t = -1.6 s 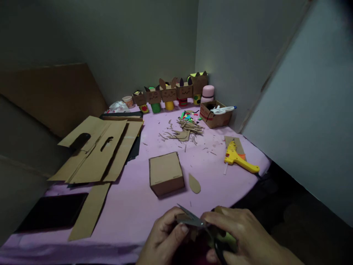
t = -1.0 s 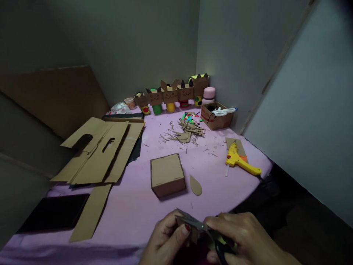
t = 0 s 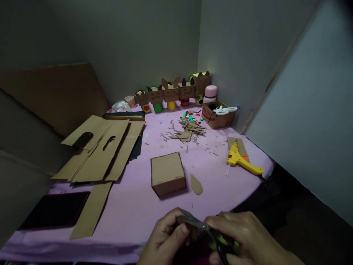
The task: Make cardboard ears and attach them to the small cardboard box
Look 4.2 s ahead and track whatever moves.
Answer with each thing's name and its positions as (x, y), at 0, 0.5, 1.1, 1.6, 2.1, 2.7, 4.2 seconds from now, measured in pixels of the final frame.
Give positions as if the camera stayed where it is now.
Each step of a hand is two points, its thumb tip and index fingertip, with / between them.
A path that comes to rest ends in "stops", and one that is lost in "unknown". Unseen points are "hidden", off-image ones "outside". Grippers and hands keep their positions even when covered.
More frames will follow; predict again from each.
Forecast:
black-handled scissors: (207, 228) (208, 231) (207, 230) (208, 233) (209, 235) (207, 233) (207, 230)
teardrop-shaped cardboard ear: (189, 227) (189, 230) (190, 230) (189, 232) (190, 234) (189, 234) (185, 228)
left hand: (191, 224)/(192, 236) (191, 227)/(194, 239) (190, 226)/(192, 239) (191, 230)/(195, 241) (191, 229)/(195, 241) (190, 230)/(193, 244) (187, 224)/(191, 237)
right hand: (213, 256)/(204, 236) (211, 260)/(206, 239) (212, 251)/(204, 232) (211, 260)/(208, 242) (211, 264)/(210, 248) (211, 262)/(203, 236) (209, 264)/(202, 239)

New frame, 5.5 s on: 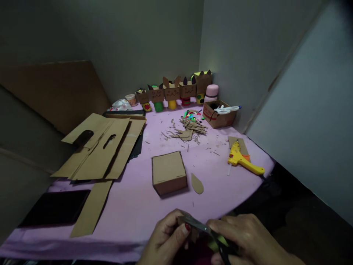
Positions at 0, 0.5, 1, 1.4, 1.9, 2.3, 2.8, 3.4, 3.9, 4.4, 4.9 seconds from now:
black-handled scissors: (208, 230) (204, 215) (205, 164) (208, 166) stops
teardrop-shaped cardboard ear: (189, 227) (173, 220) (158, 214) (155, 199) (151, 174) (156, 177) (158, 178) (158, 179) (160, 180) (158, 182) (157, 179)
right hand: (214, 254)/(208, 241) (208, 233)/(203, 224) (211, 170)/(207, 168) (169, 198)/(164, 191) (169, 172)/(162, 176) (174, 186)/(169, 161) (175, 187)/(168, 162) (166, 183)/(162, 177) (166, 181)/(164, 185) (165, 182)/(166, 187) (178, 172)/(174, 167)

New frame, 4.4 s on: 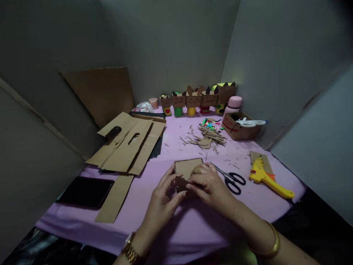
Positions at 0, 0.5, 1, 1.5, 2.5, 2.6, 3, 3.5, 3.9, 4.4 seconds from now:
teardrop-shaped cardboard ear: (217, 194) (217, 194) (217, 194) (217, 194) (234, 197) (236, 210) (229, 219) (231, 218) (229, 217) (227, 218)
left hand: (183, 189)/(184, 177) (180, 182)/(183, 185) (182, 183)/(184, 185) (180, 188)/(174, 172) unknown
right hand: (187, 184)/(188, 189) (201, 177)/(197, 171) (213, 179)/(208, 173) (220, 178)/(215, 171) (233, 199)/(226, 211) (237, 215)/(233, 234) (238, 216)/(231, 227) (234, 213)/(231, 217) (235, 208)/(226, 211) (232, 212)/(232, 223)

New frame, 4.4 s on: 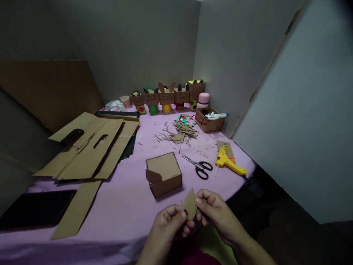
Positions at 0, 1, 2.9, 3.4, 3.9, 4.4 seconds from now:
teardrop-shaped cardboard ear: (190, 205) (192, 207) (176, 167) stops
left hand: (191, 210)/(188, 219) (192, 209)/(192, 225) unknown
right hand: (193, 198)/(196, 208) (196, 192)/(194, 201) (175, 171)/(175, 171) (174, 171)/(174, 172) (174, 172)/(176, 176) (174, 172)/(173, 176)

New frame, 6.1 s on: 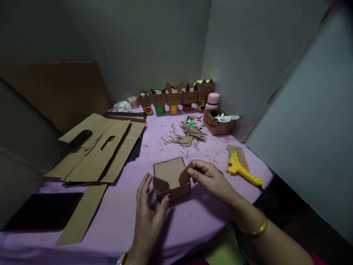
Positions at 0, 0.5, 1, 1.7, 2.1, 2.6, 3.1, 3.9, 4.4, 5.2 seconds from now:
teardrop-shaped cardboard ear: (161, 184) (161, 184) (161, 184) (161, 184) (161, 184) (161, 184) (161, 184) (161, 184) (161, 184) (193, 228)
teardrop-shaped cardboard ear: (185, 174) (185, 178) (184, 178) (185, 180) (184, 179) (184, 179) (183, 179) (186, 180) (192, 172) (204, 183)
left hand: (165, 195)/(150, 175) (166, 196)/(153, 175) (165, 196)/(153, 177) (163, 197)/(152, 178) (163, 197)/(150, 177) (174, 192)/(155, 162) (174, 191)/(156, 163) (174, 193)/(151, 163) (162, 211)/(156, 199) (194, 238)/(193, 218)
right hand: (187, 169)/(185, 179) (185, 180)/(181, 184) (185, 179)/(182, 183) (183, 182)/(180, 177) (183, 179)/(181, 178) (182, 179)/(181, 183) (182, 179)/(180, 185) (187, 179)/(184, 172) (194, 170)/(195, 173) (203, 181)/(205, 181)

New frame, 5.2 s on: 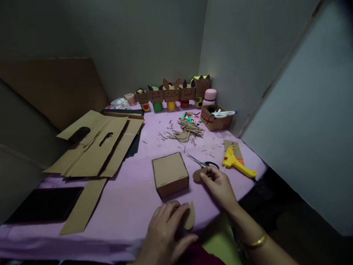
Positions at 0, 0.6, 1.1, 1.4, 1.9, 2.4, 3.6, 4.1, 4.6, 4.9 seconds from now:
teardrop-shaped cardboard ear: (189, 216) (183, 206) (172, 207) (182, 231) (178, 212) (174, 209) (172, 215) (149, 187) (158, 180) (160, 181)
left hand: (190, 225)/(189, 207) (181, 207)/(180, 215) (172, 205)/(172, 207) (170, 229)/(181, 232) (176, 223)/(176, 205) (171, 211)/(168, 195) (170, 216)/(168, 209) (147, 184)/(144, 189) (158, 181)/(160, 180) (159, 183)/(163, 183)
right hand: (199, 174)/(201, 174) (183, 211)/(186, 220) (179, 206)/(181, 214) (183, 205)/(177, 210) (185, 199)/(181, 195) (184, 210)/(180, 208) (178, 211)/(178, 223) (183, 190)/(184, 176) (168, 189)/(168, 158) (168, 190)/(169, 160)

